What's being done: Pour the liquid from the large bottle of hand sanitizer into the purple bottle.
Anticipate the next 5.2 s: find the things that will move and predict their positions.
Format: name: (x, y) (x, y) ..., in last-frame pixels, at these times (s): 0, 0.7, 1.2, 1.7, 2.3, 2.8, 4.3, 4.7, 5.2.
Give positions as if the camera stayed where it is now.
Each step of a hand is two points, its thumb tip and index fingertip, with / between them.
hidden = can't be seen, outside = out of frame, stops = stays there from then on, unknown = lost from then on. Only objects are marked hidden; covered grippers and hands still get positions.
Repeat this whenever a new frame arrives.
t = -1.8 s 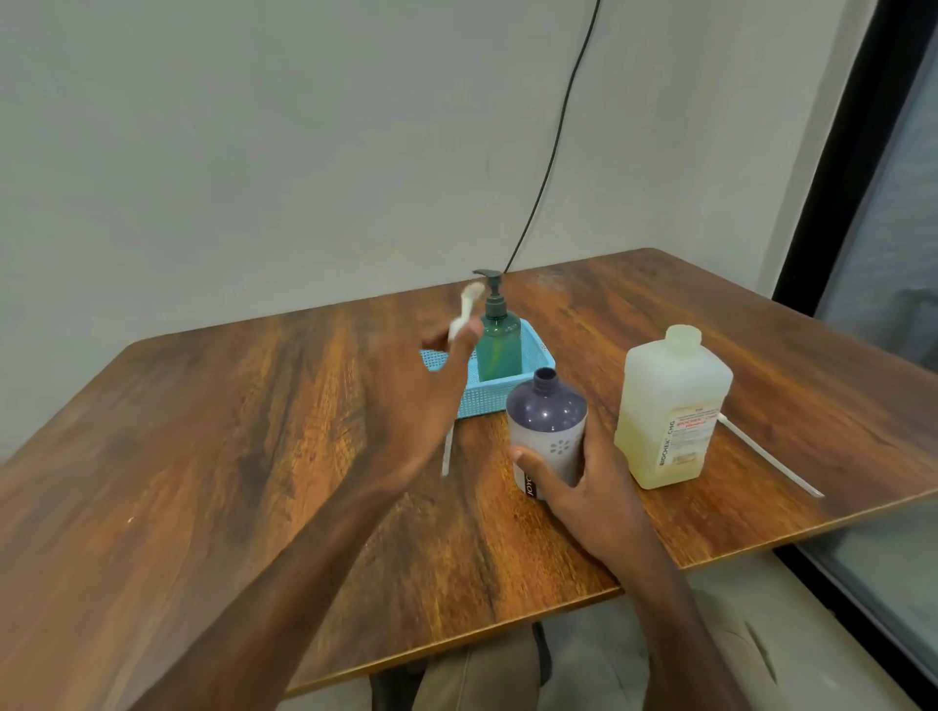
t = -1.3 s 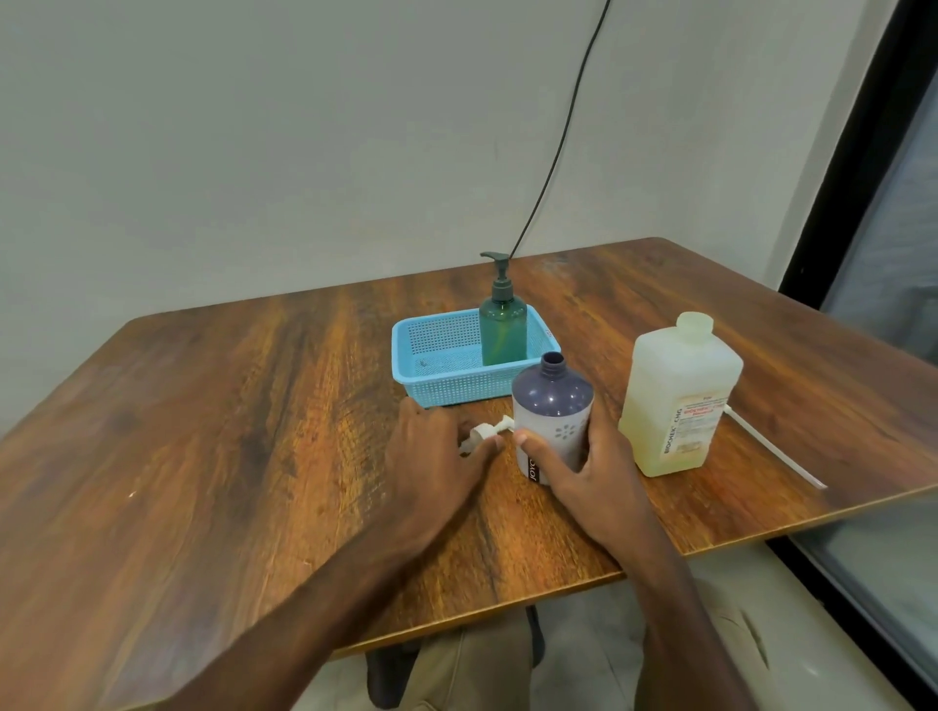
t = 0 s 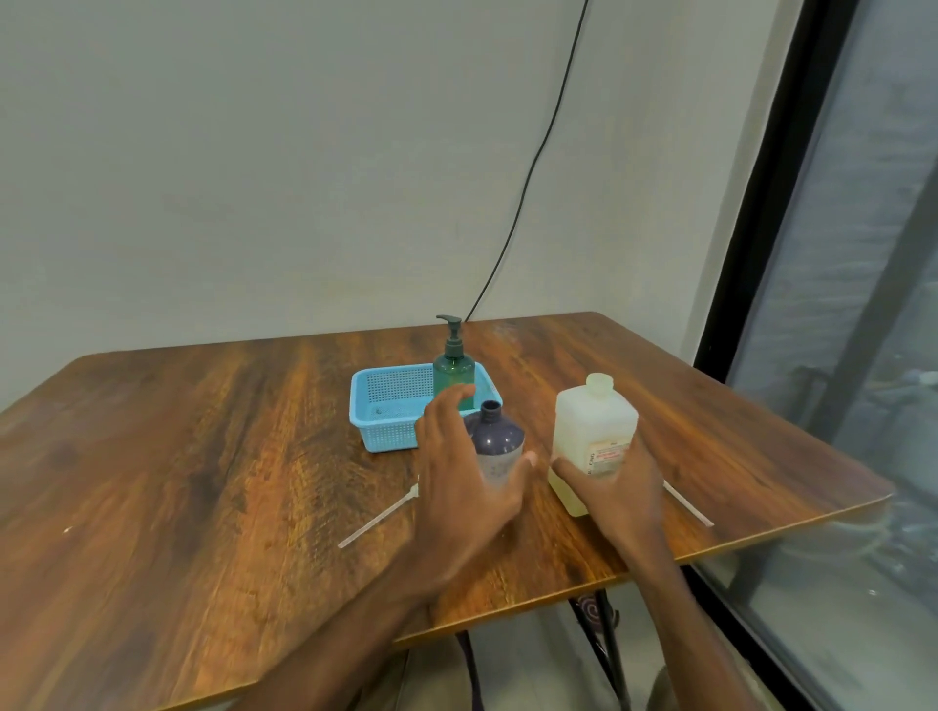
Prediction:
large translucent hand sanitizer bottle: (592, 440) (603, 444) (600, 452) (612, 458) (602, 439) (602, 428) (600, 415) stops
left hand: (543, 459)/(474, 384) (538, 487)/(517, 421) (536, 503)/(513, 420) (537, 506)/(515, 421) (525, 496)/(505, 416) stops
right hand: (551, 460)/(608, 417) (579, 493)/(621, 428) (579, 504)/(608, 427) (608, 514)/(625, 433) (604, 488)/(609, 407) (606, 472)/(604, 389) (610, 450)/(594, 380) stops

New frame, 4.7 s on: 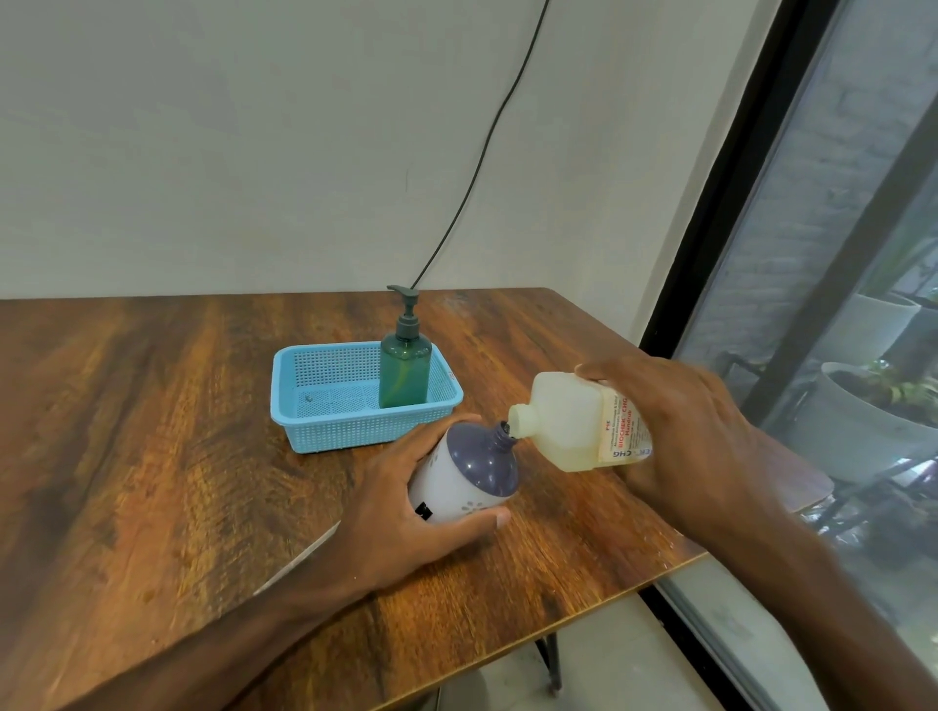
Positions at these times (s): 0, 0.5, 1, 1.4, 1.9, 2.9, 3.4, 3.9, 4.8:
right hand: (596, 461)/(586, 376) (591, 459)/(583, 371) (592, 458)/(581, 369) (592, 457)/(578, 368) (594, 456)/(579, 368) (591, 450)/(577, 362) stops

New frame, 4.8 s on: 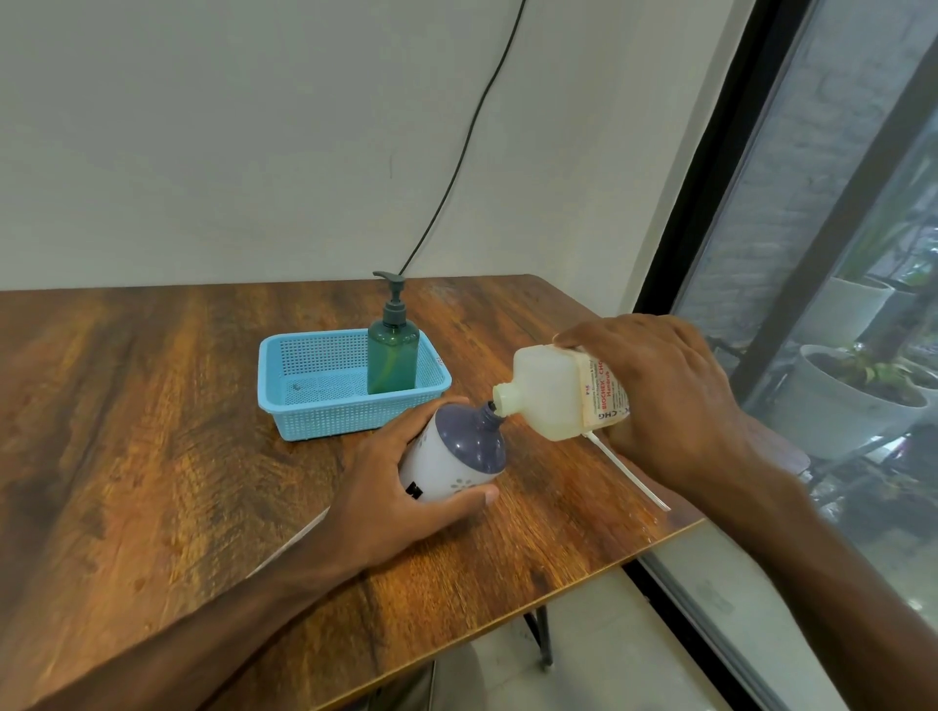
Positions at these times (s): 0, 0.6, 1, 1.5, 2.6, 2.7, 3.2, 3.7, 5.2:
large translucent hand sanitizer bottle: (575, 391) (574, 390) (573, 388) (572, 387) (573, 384) (573, 385) (573, 382) (568, 379) (528, 342)
left hand: (493, 495)/(469, 405) (493, 496)/(467, 404) (494, 494)/(468, 404) (494, 496)/(468, 404) (493, 493)/(466, 402) (494, 494)/(467, 403) (495, 496)/(468, 405) (495, 493)/(467, 404) (483, 476)/(455, 402)
right hand: (580, 427)/(563, 342) (579, 424)/(561, 340) (575, 422)/(561, 342) (571, 417)/(558, 343) (577, 418)/(557, 343) (579, 420)/(559, 343) (587, 423)/(557, 342) (589, 414)/(555, 338) (543, 349)/(485, 285)

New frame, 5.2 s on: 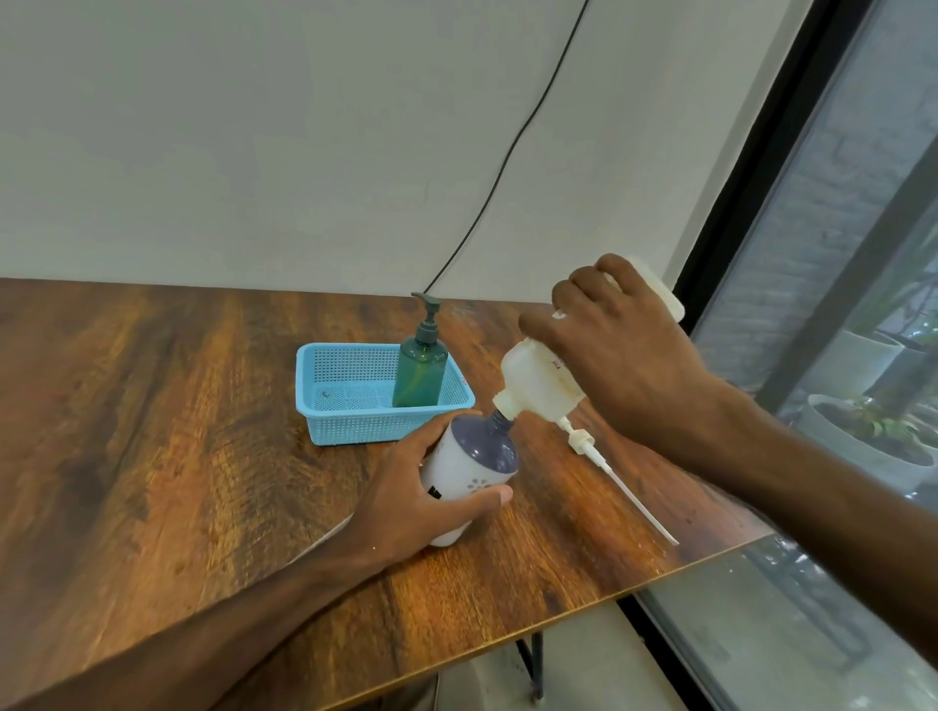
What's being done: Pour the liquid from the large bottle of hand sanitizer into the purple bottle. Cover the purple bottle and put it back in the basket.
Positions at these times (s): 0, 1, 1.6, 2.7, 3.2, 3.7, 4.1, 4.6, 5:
white pump with broad nozzle: (336, 529) (336, 529) (336, 529) (336, 529) (336, 529) (413, 467) (380, 456) (492, 365) (603, 346)
large translucent hand sanitizer bottle: (557, 369) (544, 364) (542, 363) (575, 427) (586, 435) (616, 453) stops
left hand: (507, 492)/(484, 420) (507, 491)/(478, 416) (506, 491)/(477, 417) (512, 498)/(470, 413) (465, 431)/(466, 400) (418, 460)/(406, 449) (407, 455)/(394, 445) (500, 375)/(488, 331) (609, 353)/(590, 310)
right hand: (571, 378)/(522, 315) (566, 372)/(508, 309) (564, 367)/(507, 307) (551, 461)/(587, 396) (548, 480)/(608, 431) (517, 484)/(530, 470) (510, 490)/(517, 477) (529, 461)/(551, 435) (576, 360)/(607, 320)

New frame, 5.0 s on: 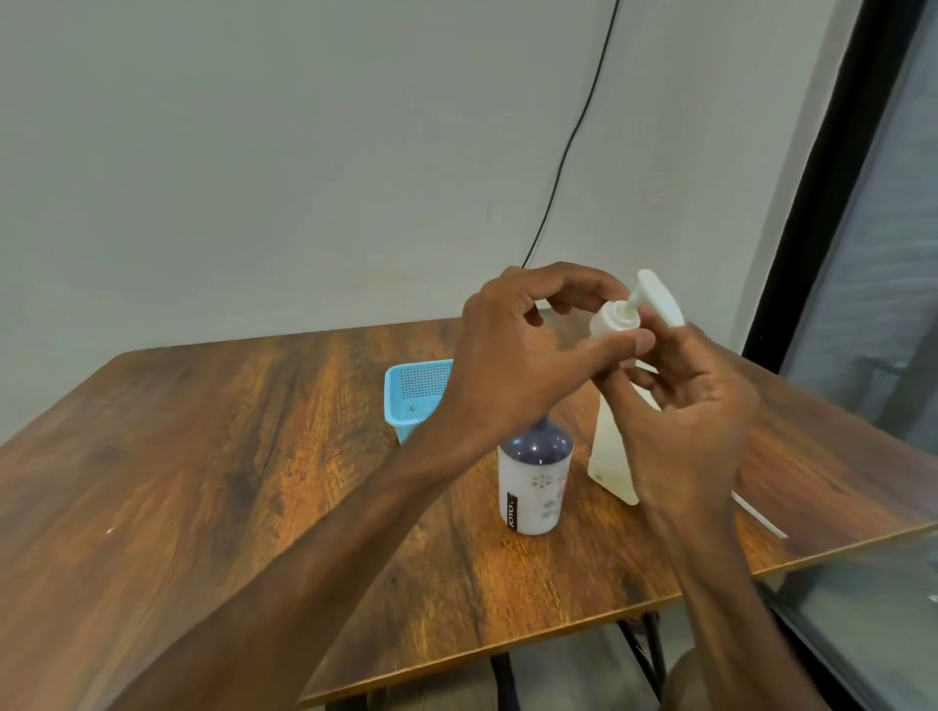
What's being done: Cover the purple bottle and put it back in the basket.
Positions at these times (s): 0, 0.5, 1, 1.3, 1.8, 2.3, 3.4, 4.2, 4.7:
white pump with broad nozzle: (611, 325) (579, 297) (544, 326) (552, 284) (537, 405) stops
left hand: (637, 333)/(614, 295) (554, 422)/(533, 350) (566, 488)/(543, 415) (564, 486)/(541, 414) (566, 482)/(543, 410) (560, 485)/(546, 417) (558, 485)/(546, 419) stops
right hand: (606, 344)/(636, 302) (572, 310)/(607, 256) (542, 341)/(560, 291) (557, 298)/(577, 246) (537, 426)/(547, 388) (532, 410)/(549, 384) (523, 417)/(545, 388) (533, 413)/(543, 385) (539, 414)/(526, 393)

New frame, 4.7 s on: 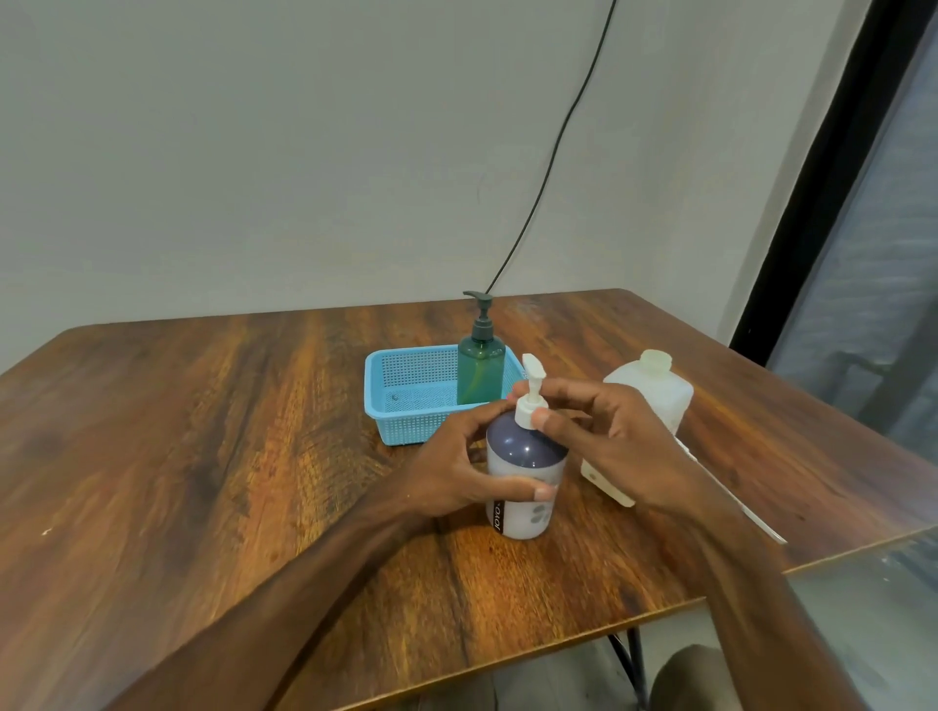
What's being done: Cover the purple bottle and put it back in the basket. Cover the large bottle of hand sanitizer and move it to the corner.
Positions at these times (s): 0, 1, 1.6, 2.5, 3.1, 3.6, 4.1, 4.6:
purple bottle with white label: (525, 472) (513, 471) (463, 404) (413, 371) stops
white pump with broad nozzle: (532, 405) (525, 398) (462, 329) (413, 318) stops
large translucent hand sanitizer bottle: (649, 400) (649, 400) (649, 400) (649, 400) (649, 400) (638, 419) (618, 419) (601, 418)
white pump with thin nozzle and long tube: (693, 459) (693, 459) (693, 459) (693, 459) (693, 459) (659, 423) (671, 367) (690, 178)
left hand: (544, 485)/(539, 409) (542, 478)/(523, 422) (488, 417)/(456, 365) (439, 376)/(399, 345) (662, 458)/(597, 366) (632, 437)/(596, 357) (611, 441)/(584, 363) (613, 444)/(584, 363)
right hand: (533, 411)/(519, 387) (518, 407)/(524, 388) (565, 396)/(531, 403) (516, 433)/(503, 430) (772, 411)/(733, 432) (635, 420)/(648, 413) (662, 344)/(667, 316) (703, 144)/(698, 101)

